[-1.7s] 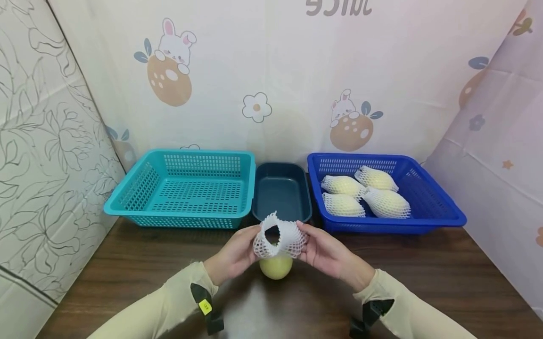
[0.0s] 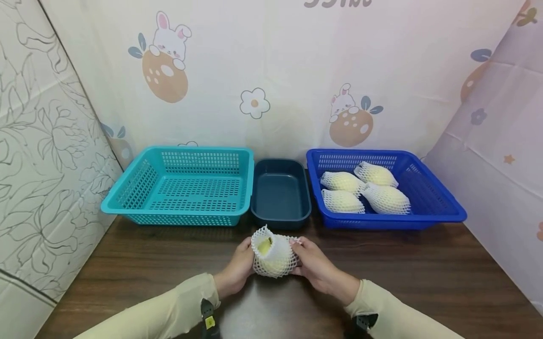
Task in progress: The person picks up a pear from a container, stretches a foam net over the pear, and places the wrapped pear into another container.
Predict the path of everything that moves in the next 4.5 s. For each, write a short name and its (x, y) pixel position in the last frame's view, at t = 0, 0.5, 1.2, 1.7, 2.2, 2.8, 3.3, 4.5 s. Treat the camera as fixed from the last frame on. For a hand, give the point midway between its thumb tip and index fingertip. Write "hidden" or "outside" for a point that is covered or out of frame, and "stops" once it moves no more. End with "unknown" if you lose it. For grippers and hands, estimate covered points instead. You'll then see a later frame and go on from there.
yellow pear: (274, 257) (273, 243) (274, 235) (276, 232) (274, 228) (277, 231) (282, 225) (404, 151)
white foam net sleeve: (274, 254) (273, 241) (274, 234) (276, 232) (274, 229) (277, 230) (283, 225) (404, 150)
left hand: (269, 240) (267, 230) (267, 219) (271, 217) (272, 218) (277, 220) (281, 222) (238, 214)
right hand: (297, 244) (296, 234) (296, 233) (296, 232) (298, 228) (284, 229) (291, 224) (412, 155)

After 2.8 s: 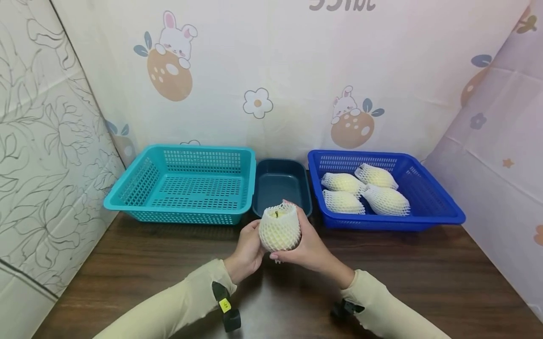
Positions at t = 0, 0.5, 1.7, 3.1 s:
yellow pear: (279, 230) (285, 224) (406, 153) hidden
white foam net sleeve: (279, 229) (285, 224) (405, 152) hidden
left hand: (278, 219) (283, 221) (240, 213) unknown
right hand: (286, 228) (293, 223) (413, 157) unknown

